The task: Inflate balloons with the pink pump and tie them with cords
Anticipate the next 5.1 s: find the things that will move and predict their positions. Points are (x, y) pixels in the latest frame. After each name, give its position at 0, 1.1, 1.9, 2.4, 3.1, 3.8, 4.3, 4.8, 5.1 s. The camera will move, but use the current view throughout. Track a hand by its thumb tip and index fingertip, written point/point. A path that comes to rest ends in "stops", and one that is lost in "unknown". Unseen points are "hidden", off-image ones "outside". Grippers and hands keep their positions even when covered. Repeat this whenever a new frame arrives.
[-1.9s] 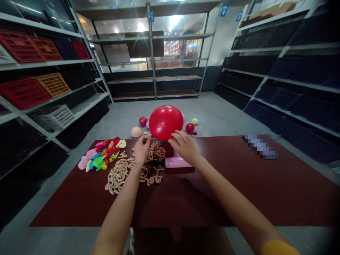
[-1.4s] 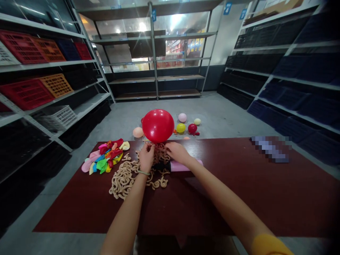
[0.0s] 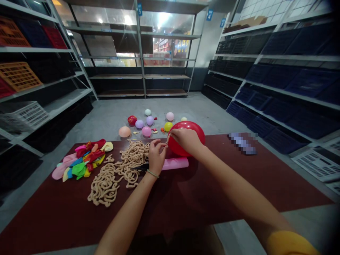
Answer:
plain red balloon: (187, 138) (175, 129) (172, 128) (174, 131) (178, 140) (188, 148) (196, 159) (192, 150) (186, 144)
short beige cord: (168, 140) (169, 141) (172, 142) (174, 142) (176, 141) (177, 142) (177, 148) (171, 142) (168, 140)
left hand: (166, 146)/(167, 146) (166, 140)/(167, 140) (170, 139)/(168, 141) (167, 137)/(165, 138) (168, 146)/(175, 144) (175, 141)/(175, 149) (179, 147)/(179, 155) (174, 140)/(174, 148) (166, 133)/(169, 144)
right hand: (172, 134)/(173, 137) (176, 139)/(177, 141) (175, 138)/(177, 142) (181, 138)/(183, 141) (178, 133)/(180, 135) (176, 130)/(173, 122) (162, 128)/(158, 123) (168, 125)/(166, 125) (173, 136)/(170, 137)

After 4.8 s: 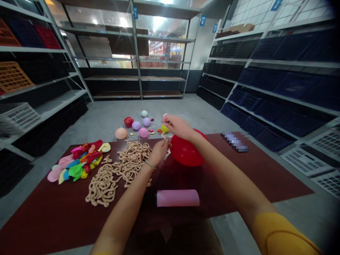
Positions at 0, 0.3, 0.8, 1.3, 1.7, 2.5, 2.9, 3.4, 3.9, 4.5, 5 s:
plain red balloon: (188, 149) (183, 143) (178, 140) (174, 143) (173, 145) (173, 148) (172, 148) (174, 151) (174, 150) (175, 153) (172, 152)
short beige cord: (168, 141) (165, 139) (162, 140) (160, 142) (162, 145) (162, 151) (163, 152) (160, 153) (158, 151) (161, 153) (163, 151)
left hand: (171, 139)/(171, 147) (164, 133)/(166, 143) (161, 136)/(160, 148) (164, 144)/(162, 147) (165, 146)/(163, 147) (163, 150)/(162, 149) (167, 153)/(164, 155) (163, 152)/(160, 150) (159, 147)/(157, 148) (163, 151)/(160, 153) (161, 150)/(160, 151)
right hand: (165, 125)/(163, 125) (170, 136)/(167, 137) (163, 141)/(162, 140) (165, 142)/(164, 144) (168, 147)/(169, 150) (168, 146)/(166, 147) (163, 143)/(161, 143) (162, 150)/(161, 151) (163, 151)/(163, 153) (165, 150)/(165, 152) (172, 146)/(170, 145)

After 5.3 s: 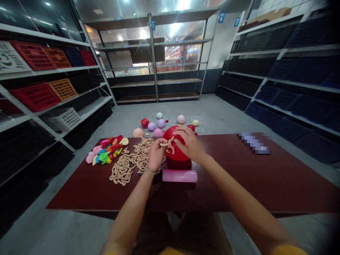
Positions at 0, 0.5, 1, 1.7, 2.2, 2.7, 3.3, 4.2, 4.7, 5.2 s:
plain red balloon: (179, 144) (177, 143) (176, 144) (172, 131) (178, 126) (168, 101) (177, 133) stops
red balloon with white print: hidden hidden hidden hidden hidden hidden hidden hidden (117, 149) (130, 148)
short beige cord: (169, 144) (170, 144) (172, 145) (171, 150) (175, 151) hidden hidden hidden hidden hidden
left hand: (168, 142)/(167, 143) (170, 143)/(168, 146) (169, 144)/(169, 147) (170, 149)/(169, 151) (163, 146)/(162, 135) (163, 119)/(156, 111) (153, 128)/(152, 127) (115, 150)/(117, 147) (115, 155)/(114, 151) (125, 148)/(127, 148)
right hand: (176, 140)/(172, 135) (177, 139)/(175, 141) (184, 139)/(179, 139) (187, 134)/(197, 125) (185, 130)/(198, 118) (183, 116)/(191, 109) (176, 131)/(175, 130) (151, 156)/(149, 156) (134, 161)/(131, 160) (141, 152)/(138, 150)

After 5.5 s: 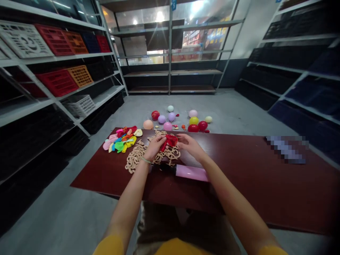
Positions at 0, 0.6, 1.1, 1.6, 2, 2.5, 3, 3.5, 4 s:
red balloon with white print: (170, 142) (184, 141) (170, 142) (158, 125) (159, 133) (159, 135) (160, 135) (148, 131) (157, 120)
pink hand pump: (187, 172) (187, 172) (188, 172) (189, 158) (190, 148) (190, 149) (187, 149) stops
left hand: (167, 138)/(169, 138) (181, 149)/(183, 152) (171, 139)/(170, 140) (158, 127)/(159, 124) (162, 131)/(163, 129) (166, 132)/(165, 131) (167, 132)/(168, 132) (155, 124)/(157, 128) (170, 125)/(172, 129)
right hand: (177, 144)/(175, 136) (188, 134)/(185, 133) (189, 169)/(186, 162) unknown

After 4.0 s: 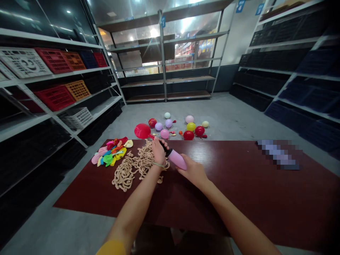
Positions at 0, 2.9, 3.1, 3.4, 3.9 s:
red balloon with white print: (143, 131) (134, 142) (137, 140) stops
pink hand pump: (176, 159) (165, 166) (175, 175) (164, 168) (168, 170)
left hand: (156, 135)/(159, 140) (154, 147)/(153, 150) stops
right hand: (178, 167)/(179, 155) (170, 176)/(168, 159) (183, 187)/(176, 168) (169, 179)/(165, 162) (173, 183)/(170, 163)

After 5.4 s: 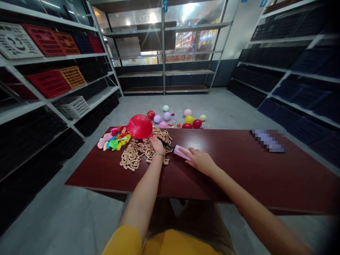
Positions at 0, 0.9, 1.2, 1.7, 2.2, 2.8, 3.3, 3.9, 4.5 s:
pink hand pump: (181, 152) (189, 150) (175, 146) (182, 148) (193, 150) (191, 151) (176, 148) (175, 149) (178, 150)
right hand: (187, 160)/(180, 149) (194, 156)/(186, 149) (180, 153)/(174, 144) (188, 154)/(188, 142) (198, 157)/(197, 146) (194, 157)/(196, 147) (180, 155)/(182, 146) (180, 155)/(182, 147) (181, 157)/(184, 150)

